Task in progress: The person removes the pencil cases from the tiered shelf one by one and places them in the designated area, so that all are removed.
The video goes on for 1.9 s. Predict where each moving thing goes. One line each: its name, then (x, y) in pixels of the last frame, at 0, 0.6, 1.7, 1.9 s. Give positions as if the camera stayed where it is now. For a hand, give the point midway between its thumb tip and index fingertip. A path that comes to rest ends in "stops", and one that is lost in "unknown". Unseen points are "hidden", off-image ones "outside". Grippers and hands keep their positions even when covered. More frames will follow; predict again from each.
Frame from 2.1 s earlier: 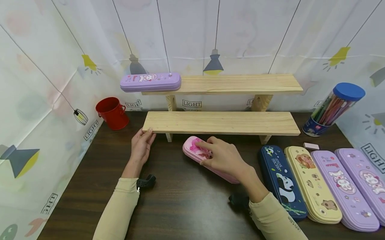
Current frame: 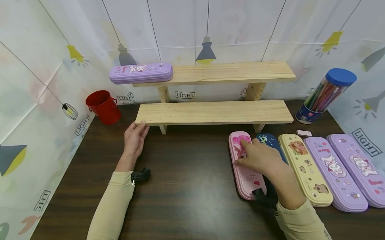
right hand: (243, 151) (243, 146) (177, 94) (170, 86)

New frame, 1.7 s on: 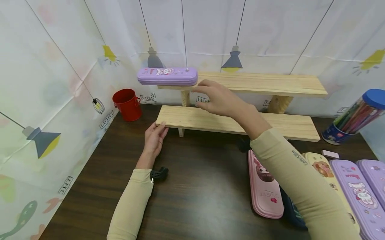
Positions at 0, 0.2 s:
right hand: (201, 99) (195, 91)

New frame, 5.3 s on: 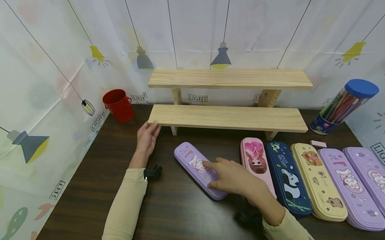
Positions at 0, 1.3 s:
purple cartoon pencil case: (200, 170) (216, 168)
right hand: (211, 173) (212, 161)

